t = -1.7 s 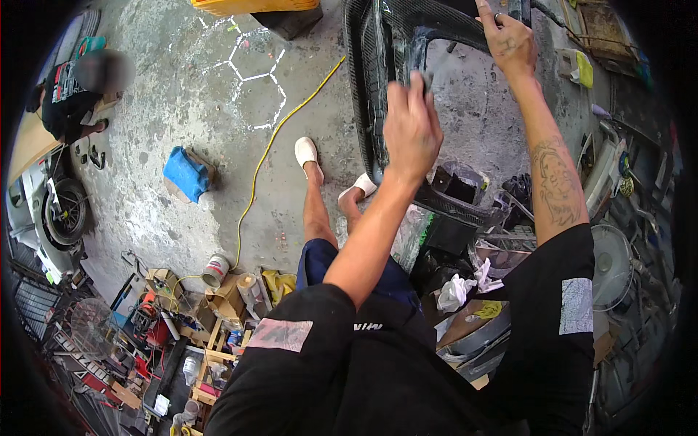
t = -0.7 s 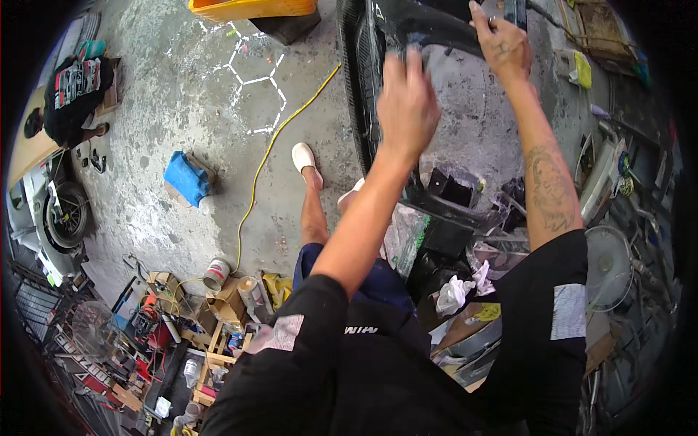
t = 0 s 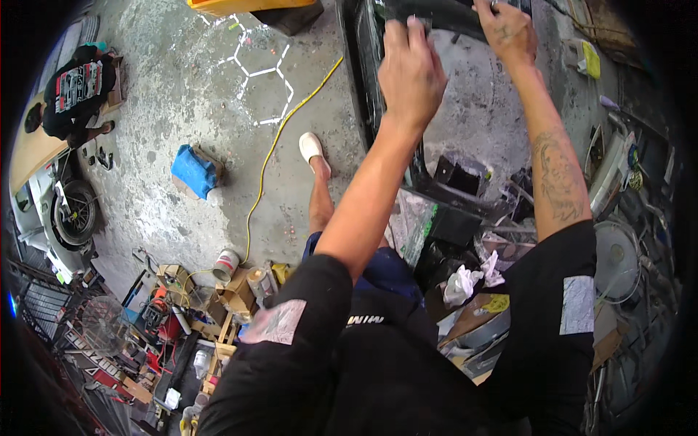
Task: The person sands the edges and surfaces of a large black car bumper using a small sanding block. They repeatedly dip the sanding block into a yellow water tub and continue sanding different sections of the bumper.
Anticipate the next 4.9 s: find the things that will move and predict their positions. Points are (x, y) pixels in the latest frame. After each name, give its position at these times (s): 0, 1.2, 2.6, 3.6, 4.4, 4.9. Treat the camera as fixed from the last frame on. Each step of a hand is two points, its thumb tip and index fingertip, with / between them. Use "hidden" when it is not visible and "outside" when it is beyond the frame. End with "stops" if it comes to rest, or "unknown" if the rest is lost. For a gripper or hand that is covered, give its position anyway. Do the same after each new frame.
black sandpaper sheet: (423, 24) (422, 112) (428, 102) (425, 98) (240, 48) (280, 35)
long black sanding block: hidden hidden hidden hidden (242, 49) (282, 37)
left hand: (429, 40)/(421, 21) (424, 116)/(417, 94) (427, 115)/(422, 96) (430, 113)/(422, 92) (231, 36)/(237, 40) outside
right hand: outside/(489, 24) outside/(497, 20) outside/(496, 14) outside/(493, 9) (495, 11)/(492, 18) (524, 29)/(518, 42)

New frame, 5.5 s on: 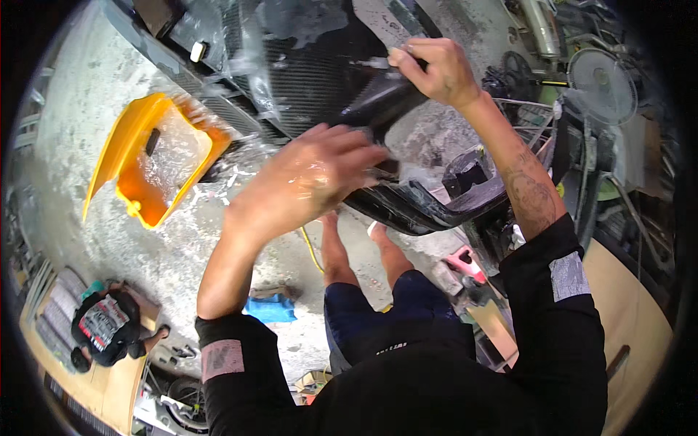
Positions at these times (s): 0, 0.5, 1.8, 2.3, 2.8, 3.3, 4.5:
black sandpaper sheet: (384, 166) (399, 178) (396, 170) (401, 176) (398, 164) (395, 170) (378, 157)
long black sanding block: (387, 169) (402, 181) hidden hidden hidden hidden hidden
left hand: (371, 184)/(382, 152) (381, 188)/(407, 173) (383, 174)/(408, 173) (388, 176)/(412, 179) (381, 167)/(409, 168) (378, 170)/(402, 172) (370, 158)/(401, 160)
right hand: (390, 56)/(414, 64) (376, 57)/(396, 67) (417, 218)/(403, 183) (408, 218)/(382, 191) (415, 216)/(406, 191) (406, 218)/(392, 189) (403, 211)/(387, 183)

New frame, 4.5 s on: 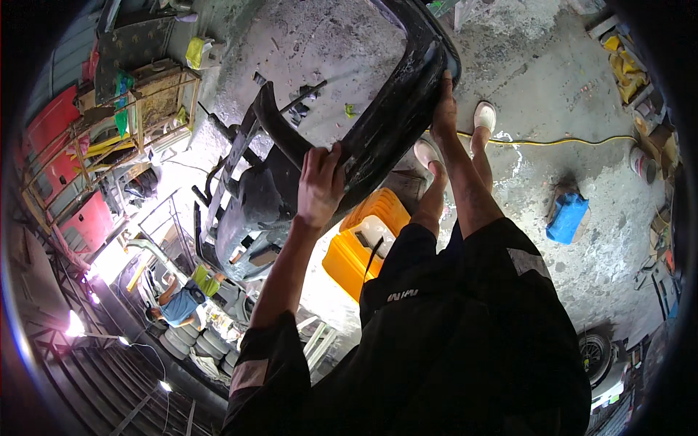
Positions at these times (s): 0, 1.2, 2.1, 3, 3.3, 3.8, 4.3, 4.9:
black sandpaper sheet: (341, 157) hidden (340, 147) (359, 120) (400, 59) (369, 106) (348, 138) (394, 66)
left hand: (346, 158)/(344, 137) (362, 128)/(361, 107) (342, 160)/(347, 134) (364, 137)/(366, 107) (390, 86)/(392, 59) (371, 117)/(372, 89) (348, 147)/(348, 122) (385, 91)/(383, 61)
right hand: (448, 76)/(425, 83) (432, 77)/(418, 82) (442, 74)/(422, 70) (447, 77)/(427, 72) (438, 75)/(419, 74) (440, 75)/(421, 74) (442, 72)/(422, 70) (437, 71)/(416, 72)

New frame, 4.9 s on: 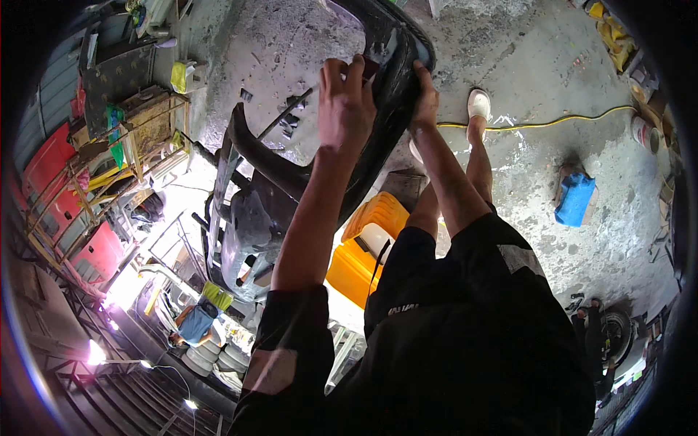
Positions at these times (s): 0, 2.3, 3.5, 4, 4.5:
black sandpaper sheet: (368, 68) hidden (320, 220) (311, 252) (324, 272)
left hand: (362, 96)/(355, 65) (390, 219)/(394, 213) (306, 206)/(304, 197) (308, 264)/(309, 239) (296, 275)/(301, 250)
right hand: (418, 65)/(398, 68) (462, 42)/(434, 43) (370, 196)/(346, 166) (335, 263)/(335, 247) (344, 277)/(341, 255)

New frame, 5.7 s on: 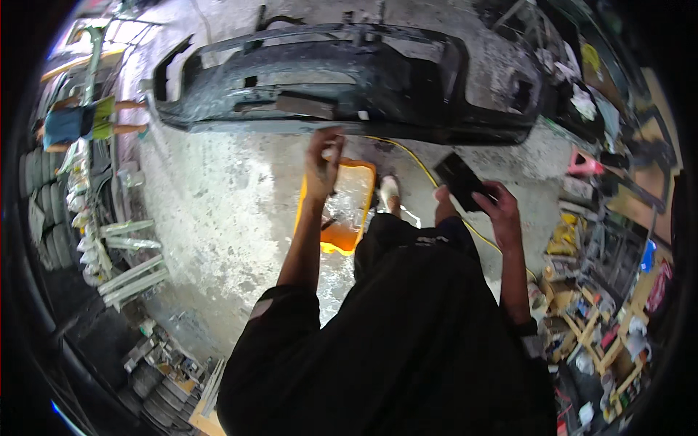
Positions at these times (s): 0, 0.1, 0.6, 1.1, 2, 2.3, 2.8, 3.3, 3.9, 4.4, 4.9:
black sandpaper sheet: (461, 181) (449, 179) (453, 177) (444, 188) (447, 190) (444, 196) (446, 197) (459, 190) (441, 184) (451, 195) (432, 185)
left hand: (341, 144)/(340, 132) (400, 157)/(403, 144) (447, 178)/(446, 171) (326, 205)/(322, 201) (347, 200)/(345, 201) (328, 202)/(339, 204) (385, 229)/(398, 227) (396, 235)/(406, 229) (349, 195)/(357, 196) (435, 221)/(433, 226) (350, 203)/(349, 201)
right hand: (476, 196)/(478, 185) (466, 193)/(468, 180) (460, 181)/(454, 173) (448, 186)/(452, 182) (450, 188)/(456, 186) (447, 193)/(454, 189) (447, 194)/(454, 191) (460, 188)/(466, 184) (443, 181)/(447, 178) (452, 190)/(455, 191) (435, 181)/(437, 182)

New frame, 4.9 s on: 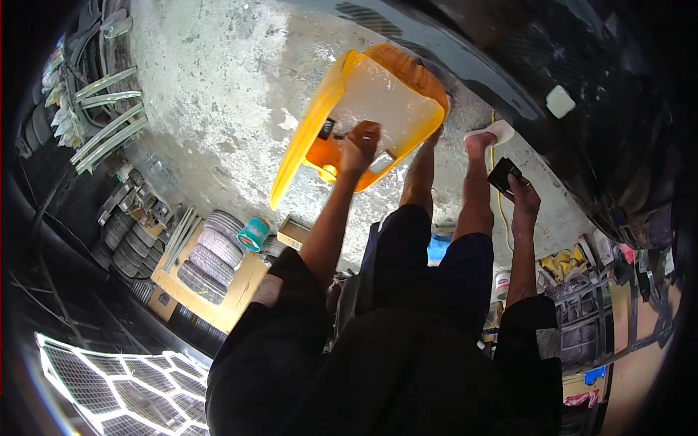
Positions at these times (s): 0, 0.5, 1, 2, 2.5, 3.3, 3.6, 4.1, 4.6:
black sandpaper sheet: (504, 175) (487, 180) (489, 200) (563, 311) (585, 339) (588, 351) (587, 365) (573, 375) (566, 376)
thin flat dark sanding block: hidden (366, 130) (333, 120) (574, 309) (607, 285) (573, 361) (572, 375) (587, 376) (582, 375)
left hand: (380, 132)/(379, 125) (366, 139)/(359, 131) (331, 100)/(331, 103) (568, 321)/(574, 301) (598, 279)/(617, 285) (589, 364)/(590, 351) (589, 375)/(590, 366) (571, 383)/(583, 375) (572, 383)/(582, 370)
right hand: (512, 178)/(511, 175) (494, 180)/(496, 177) (497, 204)/(494, 198) (565, 314)/(571, 297) (581, 347)/(578, 343) (583, 354)/(583, 345) (576, 366)/(575, 357) (561, 376)/(566, 370) (558, 379)/(563, 372)

